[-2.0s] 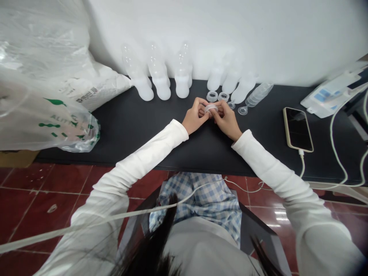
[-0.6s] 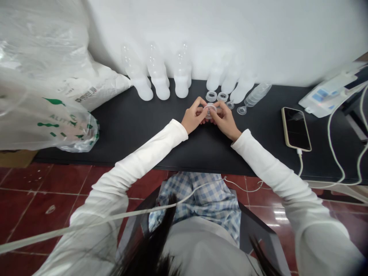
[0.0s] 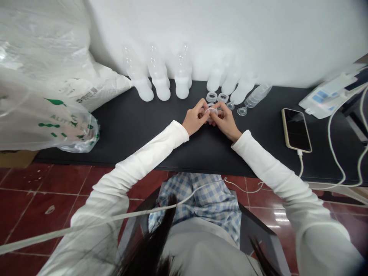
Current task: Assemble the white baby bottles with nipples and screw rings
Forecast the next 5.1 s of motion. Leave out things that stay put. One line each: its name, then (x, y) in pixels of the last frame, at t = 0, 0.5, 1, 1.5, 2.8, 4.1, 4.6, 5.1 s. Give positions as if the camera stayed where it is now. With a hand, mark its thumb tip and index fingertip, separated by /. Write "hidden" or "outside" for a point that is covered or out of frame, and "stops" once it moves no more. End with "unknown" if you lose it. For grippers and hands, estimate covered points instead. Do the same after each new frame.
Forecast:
white baby bottle: (213, 81) (213, 81) (213, 81) (213, 81) (214, 77) (197, 112) (201, 109) (199, 112)
left hand: (213, 111)/(208, 111) (213, 111)/(204, 108) (214, 111)/(205, 108) (215, 110)/(204, 106) (219, 81)/(211, 68) (198, 120)/(202, 103) (198, 113)/(206, 100) (200, 118)/(203, 101)
right hand: (208, 111)/(210, 111) (209, 112)/(209, 109) (208, 111)/(210, 111) (210, 112)/(210, 103) unknown

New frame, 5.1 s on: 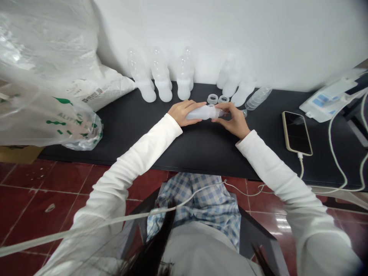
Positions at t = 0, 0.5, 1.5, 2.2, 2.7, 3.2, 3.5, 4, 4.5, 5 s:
screw ring with clear nipple: (215, 113) (215, 111) (216, 114) (219, 111) (214, 107) (210, 105) (211, 107) (208, 113) (210, 114) (211, 116)
white baby bottle: (200, 113) (201, 113) (202, 115) (206, 110) (201, 108) (196, 107) (197, 108) (194, 114) (194, 119) (197, 117)
clear bottle cap: (266, 92) (266, 92) (266, 92) (266, 92) (267, 92) (261, 91) (226, 106) (217, 112) (220, 112) (220, 115)
left hand: (201, 120)/(204, 103) (202, 119)/(206, 103) (203, 123)/(208, 104) (202, 114)/(208, 103) (203, 115)/(202, 98) (199, 114)/(198, 98) (199, 114)/(199, 98) (198, 123)/(201, 106) (200, 114)/(202, 118) (201, 125)/(202, 107)
right hand: (212, 120)/(214, 108) (211, 121)/(213, 106) (211, 124)/(212, 106) (216, 109)/(215, 107) (261, 88)/(273, 77) (261, 90)/(263, 79) (220, 109)/(224, 101) (215, 118)/(220, 112) (217, 120)/(217, 108) (214, 127)/(213, 115)

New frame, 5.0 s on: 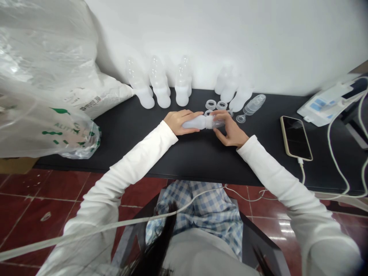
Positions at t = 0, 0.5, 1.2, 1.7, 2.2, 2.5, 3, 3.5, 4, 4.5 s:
screw ring with clear nipple: (209, 122) (212, 123) (211, 120) (216, 124) (210, 118) (213, 118) (211, 116) (212, 102) (205, 76) (204, 74)
white baby bottle: (195, 123) (198, 123) (197, 122) (202, 121) (197, 119) (201, 117) (201, 115) (202, 103) (203, 84) (202, 88)
clear bottle cap: (218, 121) (221, 122) (220, 120) (224, 124) (219, 118) (222, 118) (221, 116) (217, 101) (206, 66) (205, 65)
left hand: (199, 130)/(201, 113) (199, 130)/(205, 113) (200, 131)/(204, 111) (199, 121)/(210, 117) (201, 128)/(203, 109) (200, 123)/(206, 109) (203, 123)/(204, 107) (203, 109)/(200, 95) (208, 82)/(197, 79) (204, 102)/(201, 89)
right hand: (213, 132)/(212, 121) (215, 122)/(213, 116) (215, 123)/(214, 114) (220, 109)/(224, 122) (213, 123)/(215, 114) (219, 112)/(218, 115) (213, 122)/(215, 110) (222, 113)/(221, 103) (225, 115)/(220, 111) (221, 118)/(215, 112)

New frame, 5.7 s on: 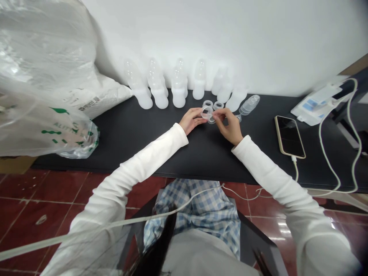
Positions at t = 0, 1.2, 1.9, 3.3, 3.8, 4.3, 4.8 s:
left hand: (202, 108)/(202, 110) (212, 117)/(202, 114) (212, 120)/(203, 115) (211, 117)/(206, 117) (211, 118)/(205, 117) (210, 119)/(204, 117) (208, 122)/(204, 114)
right hand: (215, 116)/(213, 114) (208, 118)/(212, 108) stops

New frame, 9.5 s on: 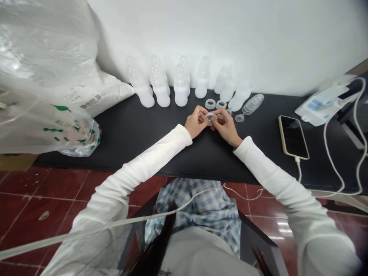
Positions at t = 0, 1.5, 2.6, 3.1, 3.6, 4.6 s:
white screw ring: (210, 117) (259, 99) (220, 111) (213, 118) (217, 118) (218, 118)
clear silicone nipple: (210, 119) (262, 100) (226, 111) (220, 118) (222, 119) (226, 119)
white baby bottle: (220, 83) (221, 82) (203, 114) (196, 120) (202, 118) (204, 117)
left hand: (210, 120)/(206, 115) (223, 80)/(216, 73) (200, 121)/(206, 105) (199, 110)/(202, 117) (203, 126)/(207, 110) (203, 125)/(208, 109)
right hand: (209, 118)/(212, 116) (257, 99)/(260, 97) (222, 114)/(223, 108) (219, 120)/(214, 117) (219, 119)/(219, 121) (245, 103)/(237, 102)

